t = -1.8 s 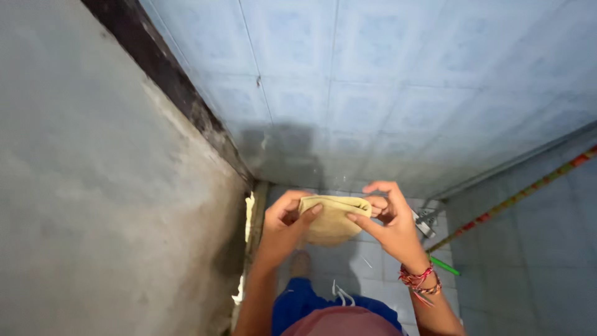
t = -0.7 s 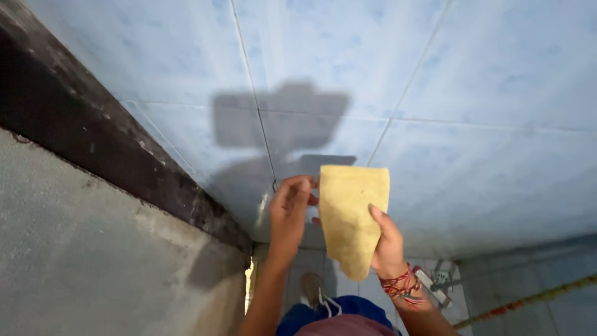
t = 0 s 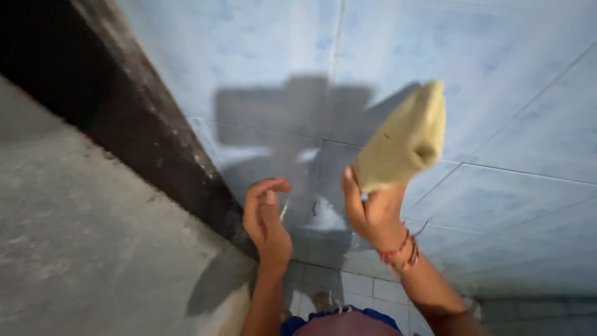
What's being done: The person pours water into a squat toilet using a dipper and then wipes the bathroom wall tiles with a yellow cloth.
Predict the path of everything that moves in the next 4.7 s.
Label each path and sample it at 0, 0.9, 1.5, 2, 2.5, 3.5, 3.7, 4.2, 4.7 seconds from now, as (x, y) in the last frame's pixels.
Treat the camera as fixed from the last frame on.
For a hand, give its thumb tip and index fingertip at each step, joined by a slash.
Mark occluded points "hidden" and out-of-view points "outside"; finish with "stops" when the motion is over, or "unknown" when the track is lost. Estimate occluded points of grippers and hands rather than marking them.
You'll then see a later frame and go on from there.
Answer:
yellow cloth: (403, 140) (278, 81) (272, 92) (252, 66) (286, 106) (272, 9) (279, 25) (311, 66) (250, 39)
left hand: (269, 192)/(279, 181) (328, 103)/(265, 69) (297, 114)/(269, 92) (281, 100)/(244, 72) (309, 124)/(293, 110) (291, 54)/(275, 21) (292, 61)/(281, 31) (340, 96)/(312, 72) (266, 59)/(243, 38)
right hand: (349, 173)/(350, 166) (337, 154)/(345, 131) (346, 151)/(348, 138) (344, 149)/(338, 139) (357, 164)/(350, 158) stops

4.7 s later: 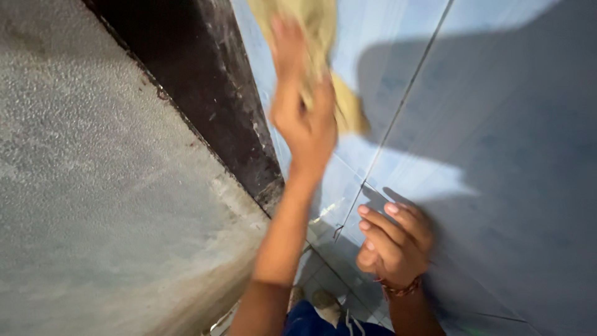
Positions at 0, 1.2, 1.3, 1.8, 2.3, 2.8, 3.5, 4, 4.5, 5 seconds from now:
yellow cloth: (310, 42) (344, 132) (347, 135) (295, 70) (340, 126) (274, 63) (312, 74) (297, 62) (364, 58) (398, 87)
left hand: (319, 71)/(300, 38) (367, 173)/(348, 141) (367, 175)/(349, 150) (294, 65)/(274, 34) (349, 153)/(338, 135) (282, 71)/(260, 42) (321, 99)/(302, 74) (301, 70)/(276, 44) (361, 91)/(348, 51) (406, 160)/(394, 103)
right hand: (372, 234)/(369, 224) (355, 230)/(348, 216) (355, 229)/(348, 215) (361, 228)/(350, 217) (360, 229)/(351, 219) (358, 228)/(348, 217) (358, 228)/(349, 216) (361, 227)/(349, 214) (359, 228)/(352, 216) (358, 231)/(352, 219)

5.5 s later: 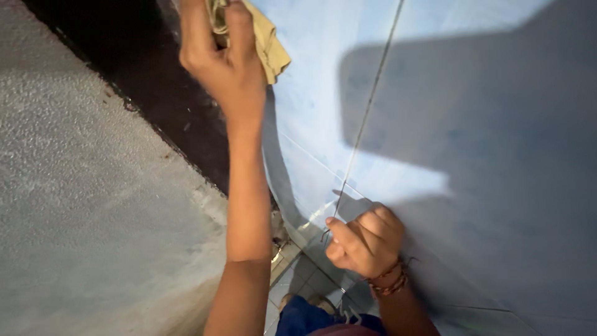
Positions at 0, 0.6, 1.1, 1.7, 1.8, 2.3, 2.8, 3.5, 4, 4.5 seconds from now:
yellow cloth: (257, 28) (334, 98) (264, 47) (339, 128) (342, 102) (326, 84) (326, 138) (272, 82) (276, 88) (250, 73)
left hand: (228, 5)/outside (355, 153)/(327, 104) (248, 31)/outside (360, 172)/(336, 132) (357, 151)/(334, 106) (345, 145)/(324, 96) (346, 177)/(323, 143) (286, 108)/(253, 82) (290, 114)/(270, 86) (263, 94)/(234, 71)

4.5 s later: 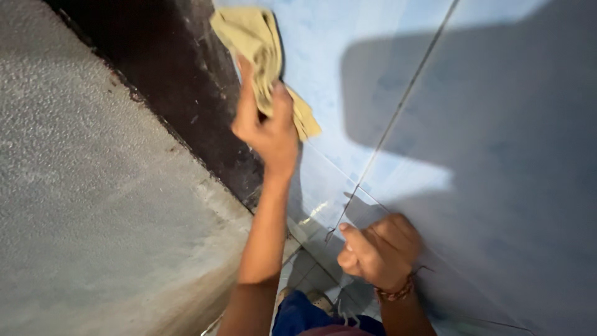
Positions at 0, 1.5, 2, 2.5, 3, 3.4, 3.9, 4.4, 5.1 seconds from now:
yellow cloth: (263, 63) (338, 142) (333, 62) (334, 107) (307, 76) (325, 162) (295, 119) (307, 172) (288, 141)
left hand: (276, 87)/(246, 61) (356, 175)/(337, 145) (333, 49)/(311, 22) (339, 135)/(323, 108) (285, 50)/(272, 49) (341, 182)/(324, 160) (300, 132)/(280, 112) (319, 184)/(302, 170) (296, 153)/(275, 136)
right hand: (357, 234)/(344, 224) (356, 238)/(350, 223) (364, 240)/(354, 229) (366, 244)/(354, 237) (364, 238)/(350, 232) (361, 237)/(351, 231) (355, 234)/(341, 227) (346, 244)/(340, 238) (345, 258)/(335, 244)

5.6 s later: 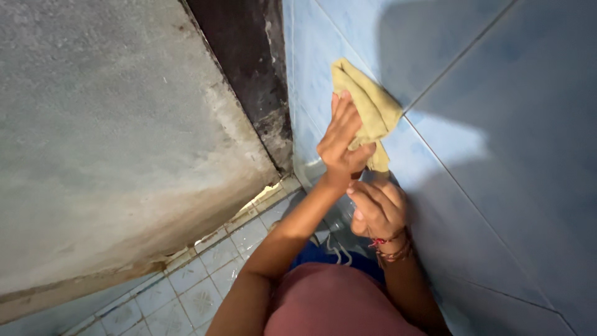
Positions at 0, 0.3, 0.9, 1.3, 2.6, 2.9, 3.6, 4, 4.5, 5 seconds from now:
yellow cloth: (368, 110) (341, 50) (332, 91) (311, 108) (305, 106) (337, 94) (328, 113) (331, 113) (324, 114) (319, 130)
left hand: (378, 140)/(365, 111) (341, 60)/(323, 28) (339, 108)/(324, 86) (318, 118)/(310, 104) (313, 116)/(300, 101) (342, 114)/(326, 94) (337, 130)/(326, 112) (335, 130)/(323, 112) (334, 134)/(325, 115) (328, 142)/(315, 129)
right hand: (357, 202)/(352, 186) (357, 197)/(350, 183) (357, 194)/(349, 181) (355, 194)/(347, 180) (354, 196)/(345, 182) (361, 203)/(356, 188) (361, 204)/(356, 192) (366, 205)/(359, 193) (366, 209)/(358, 196) (363, 216)/(356, 202)

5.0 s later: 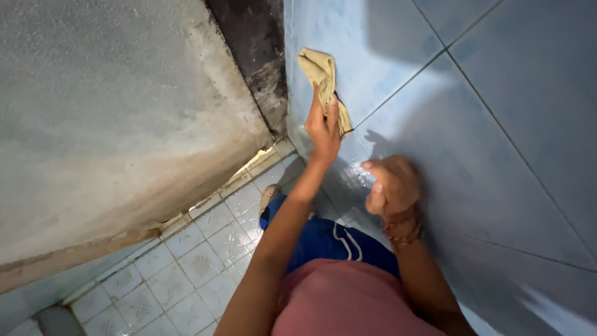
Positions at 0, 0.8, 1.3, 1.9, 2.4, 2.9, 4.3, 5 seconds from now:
yellow cloth: (323, 84) (302, 91) (314, 97) (310, 98) (332, 136) (312, 109) (322, 140) (293, 103)
left hand: (334, 99)/(319, 83) (306, 92)/(303, 88) (320, 101)/(303, 88) (309, 103)/(300, 91) (332, 138)/(319, 126) (314, 111)/(303, 100) (323, 140)/(313, 132) (295, 105)/(284, 95)
right hand: (379, 180)/(370, 164) (360, 175)/(356, 167) (357, 176)/(349, 165) (357, 174)/(350, 165) (356, 174)/(348, 166) (356, 172)/(349, 167) (346, 163)/(339, 158) (349, 165)/(341, 161)

